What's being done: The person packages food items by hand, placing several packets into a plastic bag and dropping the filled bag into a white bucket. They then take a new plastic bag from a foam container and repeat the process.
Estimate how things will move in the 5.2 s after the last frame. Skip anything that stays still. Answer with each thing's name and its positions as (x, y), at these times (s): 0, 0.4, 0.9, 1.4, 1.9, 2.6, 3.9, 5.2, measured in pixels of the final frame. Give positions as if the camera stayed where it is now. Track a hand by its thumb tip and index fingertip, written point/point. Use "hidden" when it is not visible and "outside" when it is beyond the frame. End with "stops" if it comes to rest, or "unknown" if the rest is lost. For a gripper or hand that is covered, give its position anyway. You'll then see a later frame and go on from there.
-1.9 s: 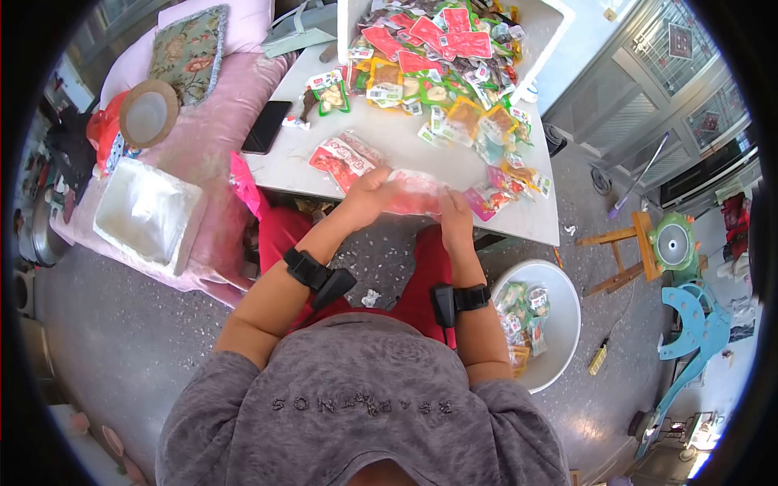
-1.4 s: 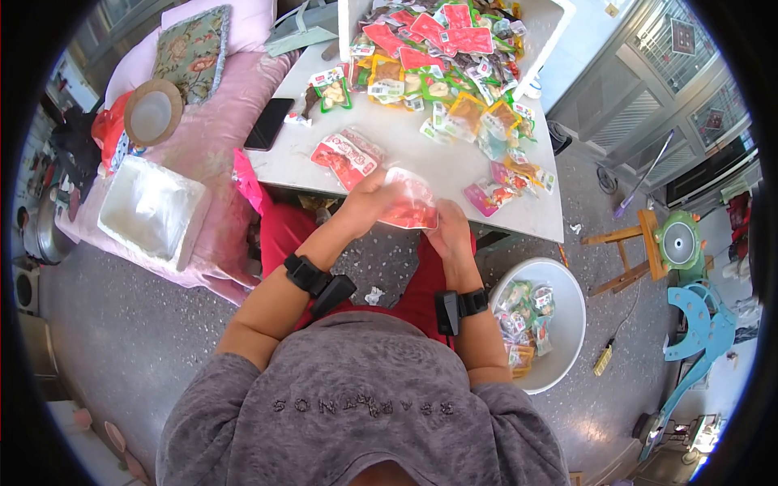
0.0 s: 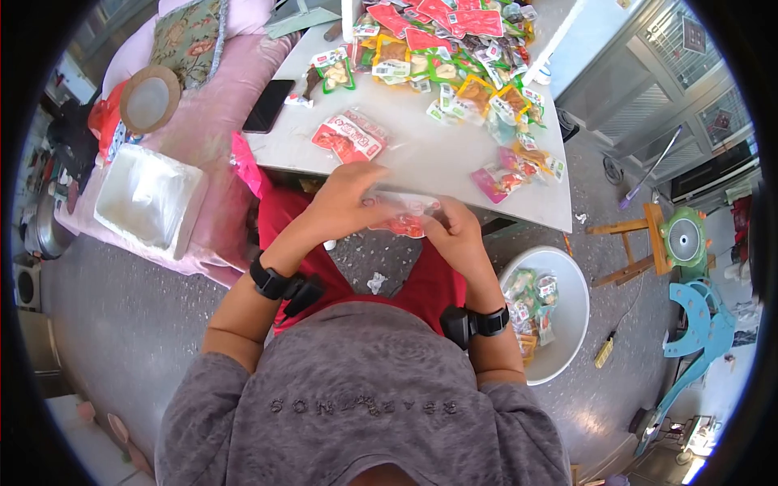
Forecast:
red snack packet: (401, 214) (398, 239) (399, 250) (398, 253) (396, 253) (437, 186) (403, 166) hidden
clear plastic bag of red packets: (351, 136) (351, 136) (351, 136) (351, 136) (351, 136) (350, 136) (347, 144) (334, 145)
left hand: (392, 209)/(390, 171) (404, 231)/(399, 228) (404, 225)/(400, 227) (402, 230)/(394, 229) (404, 234)/(396, 232) (390, 178)/(386, 166) (401, 173)/(399, 168) (382, 190)/(380, 178)
right hand: (424, 220)/(423, 202) (420, 229)/(415, 220) (427, 214)/(423, 213) (422, 213)/(412, 215) (420, 213)/(413, 219) (473, 188)/(469, 187) (428, 165)/(423, 169) (395, 158)/(391, 153)

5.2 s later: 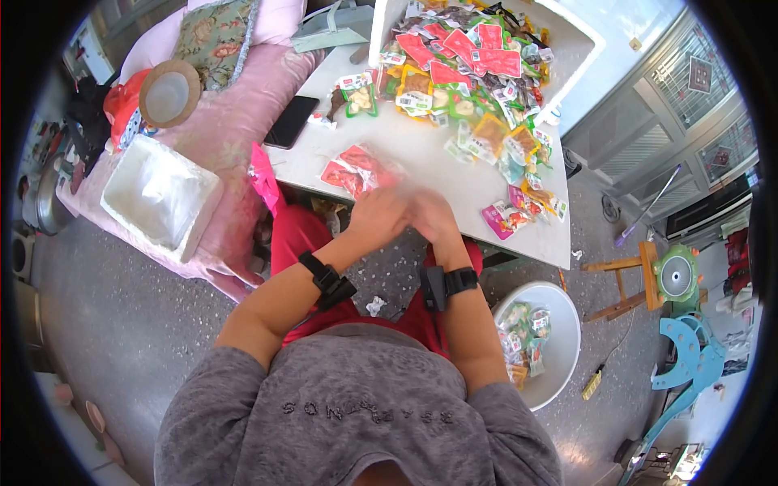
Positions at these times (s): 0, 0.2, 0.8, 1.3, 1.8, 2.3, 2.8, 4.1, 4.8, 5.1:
clear plastic bag of red packets: (361, 173) (366, 172) (395, 194) (462, 267) (479, 305) (561, 345) (519, 345) hidden hidden hidden
left hand: (401, 220)/(401, 209) (388, 225)/(394, 214) (387, 242)/(392, 228) (430, 248)/(436, 210) (460, 280)/(464, 277) (362, 223)/(362, 220) (351, 227)/(352, 222) (260, 205)/(254, 193) (168, 200)/(168, 202) (181, 209)/(179, 211)
right hand: (415, 191)/(412, 186) (441, 197)/(441, 194) (424, 178)/(420, 182) (463, 258)/(460, 250) (487, 311)/(487, 309) (565, 349)/(562, 350) (519, 350)/(521, 348) (453, 256)/(456, 249) (449, 255)/(452, 248) unknown

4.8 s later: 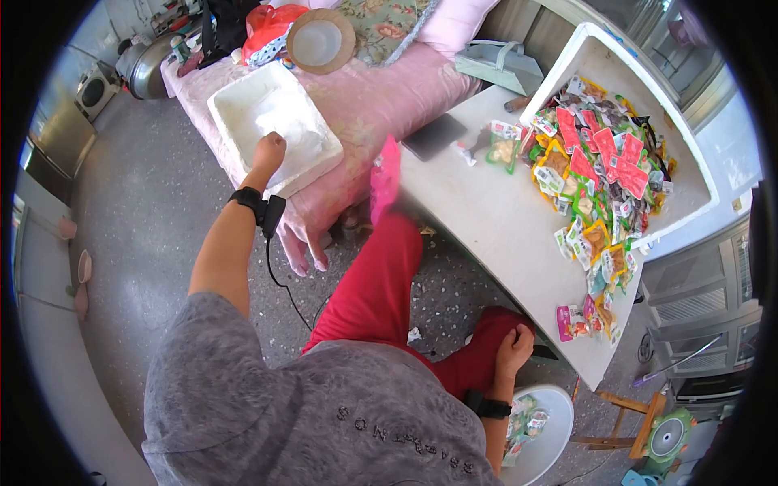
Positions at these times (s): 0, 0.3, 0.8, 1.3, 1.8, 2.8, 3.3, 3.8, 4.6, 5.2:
clear zip plastic bag: hidden hidden (283, 128) (281, 134) (386, 146) (452, 327) (456, 349) (512, 329) (499, 319) (536, 310)
left hand: (282, 140)/(280, 141) (293, 157)/(289, 157) (291, 148)/(284, 142) (269, 132)/(269, 134) (398, 176)/(407, 166) (441, 345)/(450, 343) (462, 333)/(474, 330) (513, 333)/(528, 328) outside (606, 423)/(598, 419)

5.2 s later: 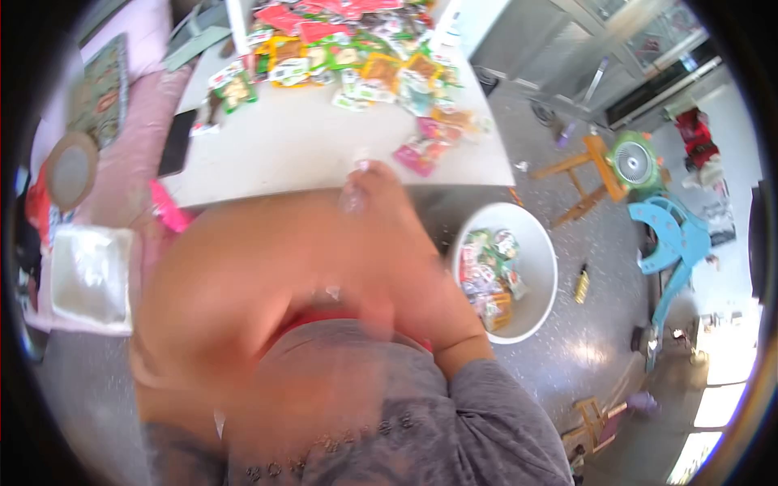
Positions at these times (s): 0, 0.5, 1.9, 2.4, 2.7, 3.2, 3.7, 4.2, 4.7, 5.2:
clear zip plastic bag: (354, 182) (307, 175) (233, 137) (257, 139) (260, 137) (255, 137) (258, 145) (260, 149) stops
yellow snack packet: (378, 75) (378, 75) (378, 75) (378, 75) (379, 72) (370, 87) (370, 139) (346, 163) (288, 163) (252, 160)
left hand: (394, 304)/(405, 290) (311, 190)/(297, 175) (223, 164)/(219, 159) (291, 155)/(288, 159) (294, 154)/(290, 160) (295, 156)/(292, 160) (300, 157)/(297, 162) (305, 161)/(303, 164) (311, 158)/(307, 162) (304, 157)/(300, 161)
right hand: (354, 175)/(355, 169) (313, 160)/(308, 152) (255, 130)/(254, 124) (336, 123)/(337, 123) (395, 88)/(403, 89) (387, 101)/(388, 96) (400, 132)/(399, 126) (361, 141)/(360, 135) (336, 157)/(335, 156) (357, 118)/(356, 113)

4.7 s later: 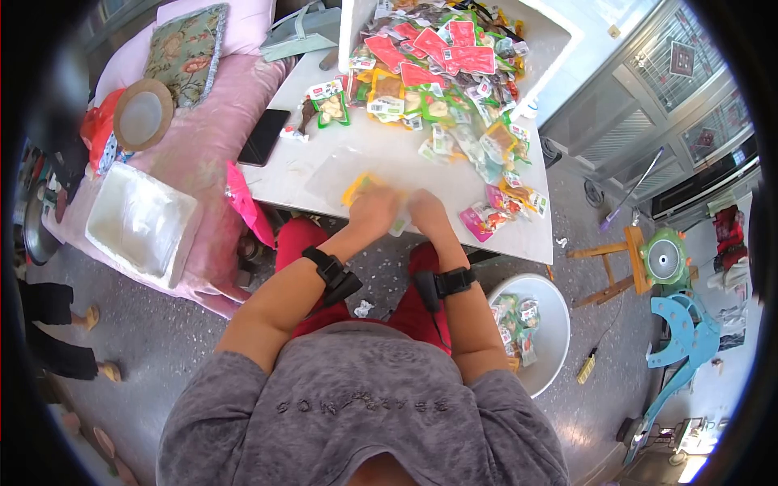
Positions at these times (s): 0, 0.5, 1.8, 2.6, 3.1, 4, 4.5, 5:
clear zip plastic bag: (349, 179) (351, 178) (343, 177) (342, 176) (341, 178) (334, 176) (325, 177) (325, 175)
yellow snack packet: (367, 194) (339, 182) (337, 183) (337, 184) (336, 185) (325, 184) (313, 181) (314, 180)
yellow snack packet: (498, 142) (498, 142) (456, 196) (436, 199) (423, 206) (367, 172) (348, 166) (351, 166)
yellow snack packet: (387, 94) (387, 94) (387, 94) (387, 94) (387, 94) (387, 94) (387, 94) (400, 108)
left hand: (394, 201)/(389, 202) (386, 196)/(381, 198) (386, 198)/(381, 200) (384, 198)/(380, 199) (382, 198)/(378, 199) (384, 194)/(380, 195) (373, 195)/(368, 197) (372, 196)/(368, 196)
right hand: (412, 203)/(410, 201) (438, 175)/(438, 169) (478, 200)/(470, 184) (457, 206)/(457, 192) (448, 207)/(446, 197) (394, 178)/(392, 177) (397, 120)/(399, 119) (411, 124)/(414, 122)

